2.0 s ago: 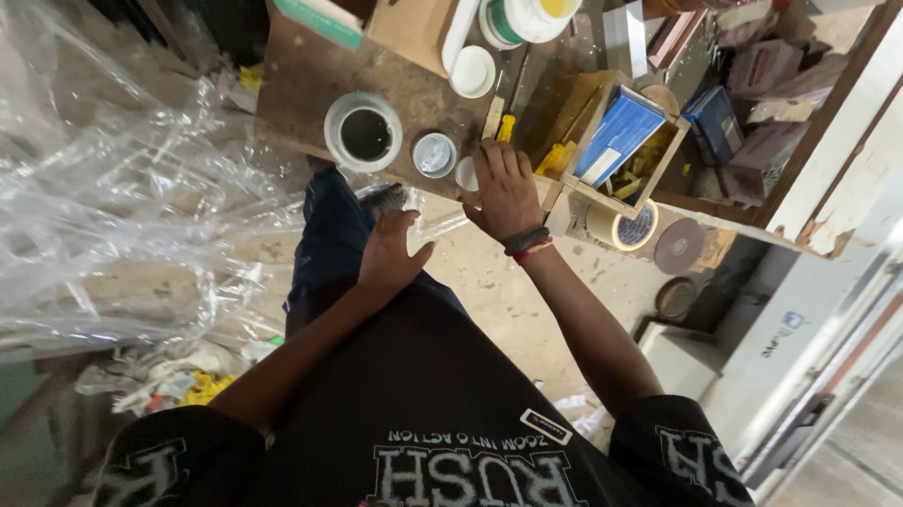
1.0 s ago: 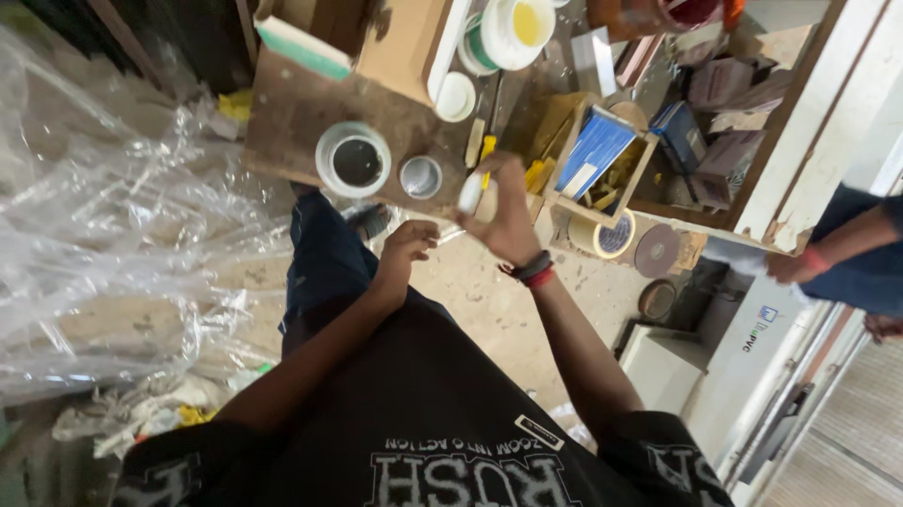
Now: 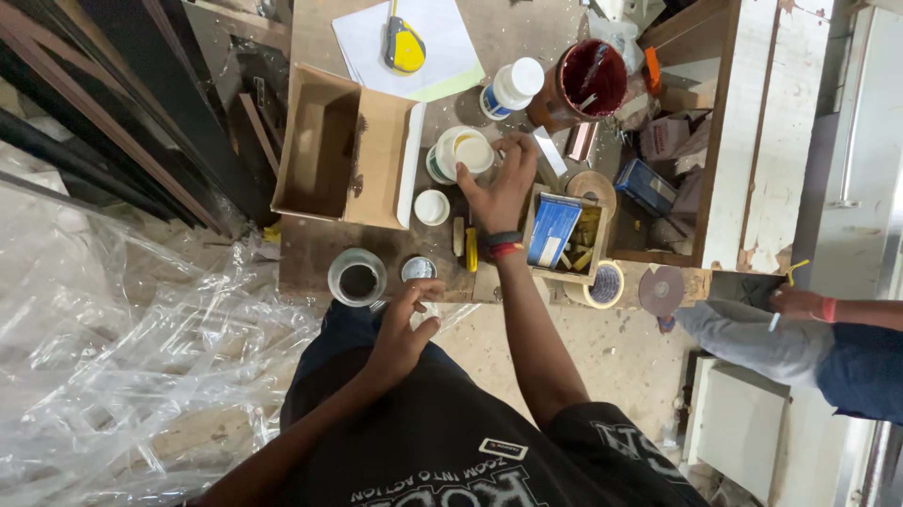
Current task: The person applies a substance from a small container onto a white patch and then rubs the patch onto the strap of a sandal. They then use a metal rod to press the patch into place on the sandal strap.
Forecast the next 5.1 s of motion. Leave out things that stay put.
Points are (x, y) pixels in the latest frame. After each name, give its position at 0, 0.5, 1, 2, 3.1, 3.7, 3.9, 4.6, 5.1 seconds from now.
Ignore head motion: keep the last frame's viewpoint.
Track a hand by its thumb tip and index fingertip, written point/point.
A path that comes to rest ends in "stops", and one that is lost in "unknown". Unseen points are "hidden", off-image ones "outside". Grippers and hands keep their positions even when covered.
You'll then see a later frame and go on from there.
white screw cap: (432, 207) (432, 207) (432, 207) (432, 207) (432, 207) (432, 207) (432, 207) (493, 193) (449, 157)
left hand: (437, 322)/(441, 287) (430, 309)/(436, 267) (427, 299)/(430, 252) (403, 309)/(395, 250) (417, 278)/(401, 224) (423, 306)/(419, 267) (424, 322)/(426, 296) (446, 321)/(444, 306) (478, 162)/(421, 129)
right hand: (460, 163)/(497, 145) (459, 165)/(489, 137) (459, 166)/(470, 127) (473, 164)/(476, 123) (470, 171)/(463, 133) (495, 156)/(504, 125) (447, 228)/(458, 202) (485, 201)/(508, 179) (464, 170)/(431, 123)

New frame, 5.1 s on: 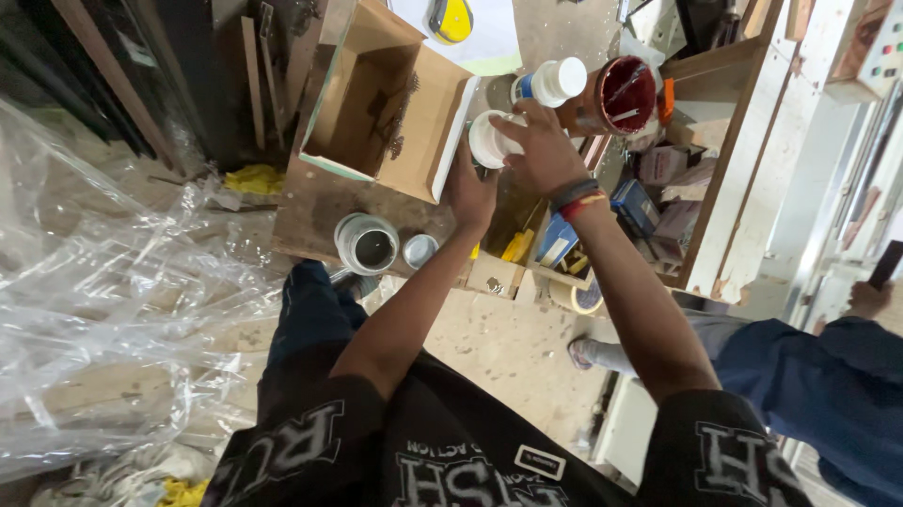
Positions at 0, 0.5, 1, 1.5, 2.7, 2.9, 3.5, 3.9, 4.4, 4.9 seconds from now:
white screw cap: (494, 138) (498, 140) (512, 152) (512, 152) (512, 152) (512, 152) hidden hidden hidden hidden
grey screw cap: (420, 251) (420, 251) (420, 252) (390, 245) (356, 248) (369, 259) stops
small white spreader card: (526, 289) (526, 289) (526, 289) (526, 289) (526, 289) (526, 289) (531, 305) (513, 322) (507, 316) (488, 307)
left hand: (511, 150)/(464, 103) (503, 147)/(468, 92) (389, 326)/(383, 313) (391, 267)/(349, 215) (370, 255)/(341, 217) (360, 280)/(325, 242) (461, 299)/(476, 279) (462, 304)/(475, 285) stops
right hand: (500, 154)/(482, 99) (468, 94)/(522, 108) (407, 278)/(410, 235) (390, 276)/(404, 251) (354, 273)/(362, 230) (379, 309)/(413, 257) (525, 319)/(531, 309) (505, 316)/(503, 318) (503, 311)/(507, 306) (491, 312)/(494, 300)

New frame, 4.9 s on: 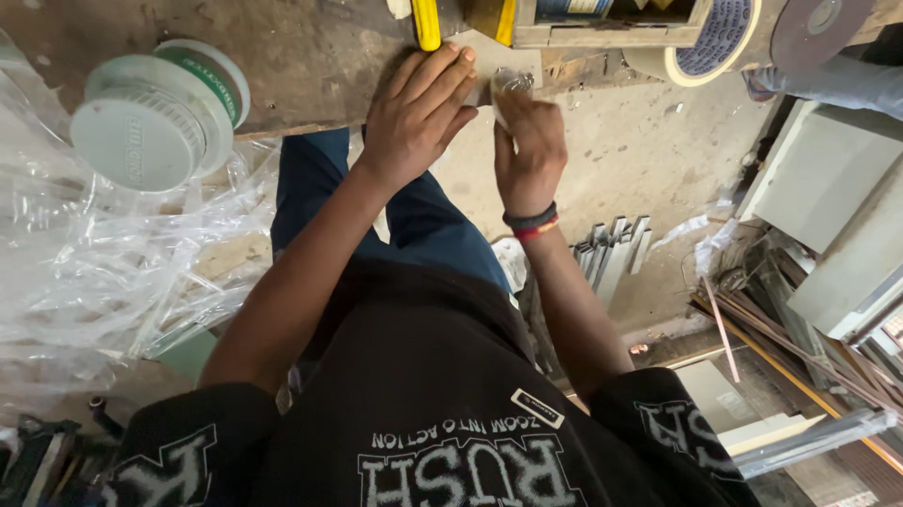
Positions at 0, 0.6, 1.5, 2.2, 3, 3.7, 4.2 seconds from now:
small white spreader card: (502, 107) (515, 109) (528, 90) (533, 91) (523, 87) (533, 82) (539, 88)

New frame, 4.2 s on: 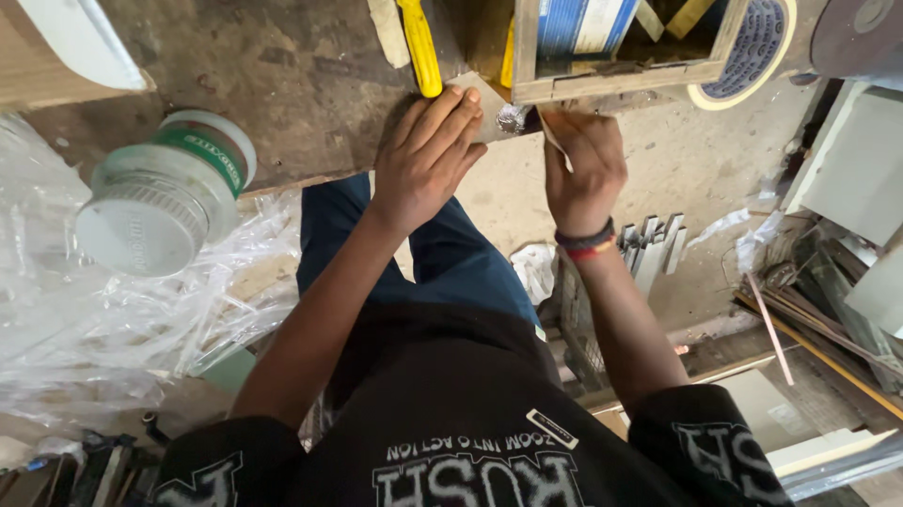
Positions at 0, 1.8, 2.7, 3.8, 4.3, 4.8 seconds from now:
small white spreader card: (553, 138) hidden (526, 157) (557, 161) (556, 158) (554, 174)
left hand: (479, 146)/(477, 111) (429, 125)/(422, 90) (494, 160)/(487, 125) stops
right hand: (542, 140)/(539, 120) (438, 138)/(437, 97) (538, 174)/(533, 147) (559, 162)/(554, 138) (552, 157)/(552, 135) (561, 182)/(558, 153)

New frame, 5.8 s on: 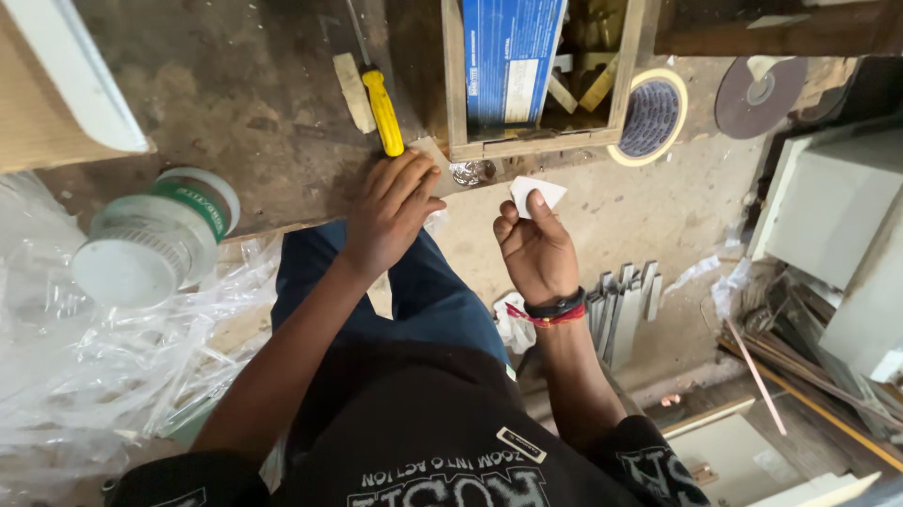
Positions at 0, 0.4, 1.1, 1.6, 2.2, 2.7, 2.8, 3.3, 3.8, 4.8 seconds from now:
small white spreader card: (535, 196) (541, 187) (474, 264) (443, 276) (442, 265) (522, 268) (528, 262) (451, 205) (313, 257) outside
dark grey slide sandal: (396, 171) (396, 171) (396, 171) (309, 234) (316, 230) (278, 230) (306, 251) (418, 228) (400, 224) (249, 213)
left hand: (441, 205)/(436, 172) (442, 223)/(436, 183) (291, 272)/(264, 248) (290, 282)/(267, 253) (259, 255)/(262, 254) (267, 269)/(250, 266) (300, 303)/(274, 292) (434, 310)/(405, 304) (370, 343)/(334, 343) (36, 332)/(61, 304)
right hand: (540, 197)/(527, 191) (550, 192)/(539, 186) (482, 267)/(472, 258) (437, 296)/(443, 281) (429, 280)/(441, 272) (512, 281)/(515, 271) (529, 279)/(521, 265) (453, 204)/(422, 203) (309, 245)/(297, 258) outside

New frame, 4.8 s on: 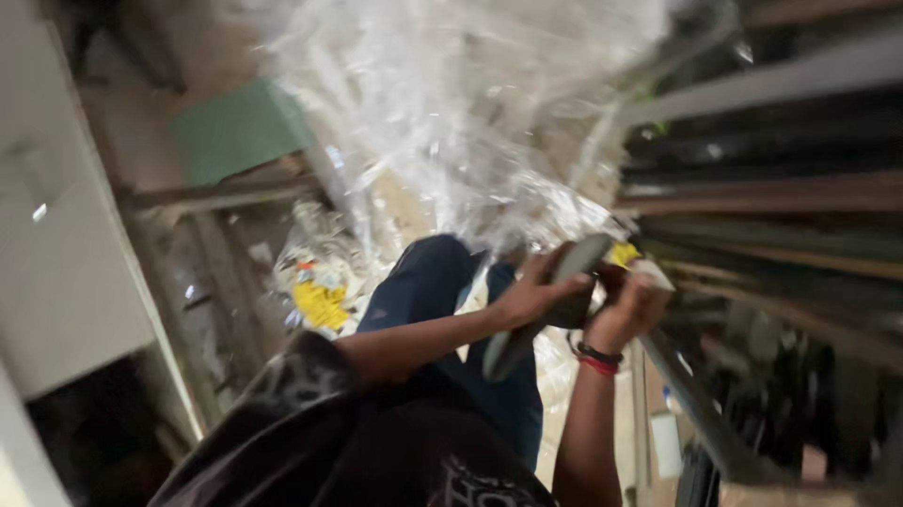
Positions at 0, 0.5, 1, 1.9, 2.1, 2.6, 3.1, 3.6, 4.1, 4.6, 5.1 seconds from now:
small white spreader card: (652, 276) (642, 241) (645, 394) outside outside outside outside outside outside outside outside
dark grey slide sandal: (550, 303) (556, 278) (501, 305) (554, 407) (544, 397) (547, 387) (533, 370) (500, 342) (505, 344) (516, 348) (521, 335)
left hand: (583, 280)/(566, 244) (589, 253)/(570, 223) (514, 299)/(521, 266) (560, 406)/(588, 380) (550, 397)/(577, 371) (550, 382)/(578, 356) (540, 376)/(567, 346) (522, 319)/(540, 300) (531, 328)/(546, 305) (539, 332)/(557, 309) (540, 317)/(551, 301)
right hand: (648, 274)/(641, 263) (644, 234)/(642, 230) (577, 297)/(594, 293) outside outside outside outside outside outside outside outside

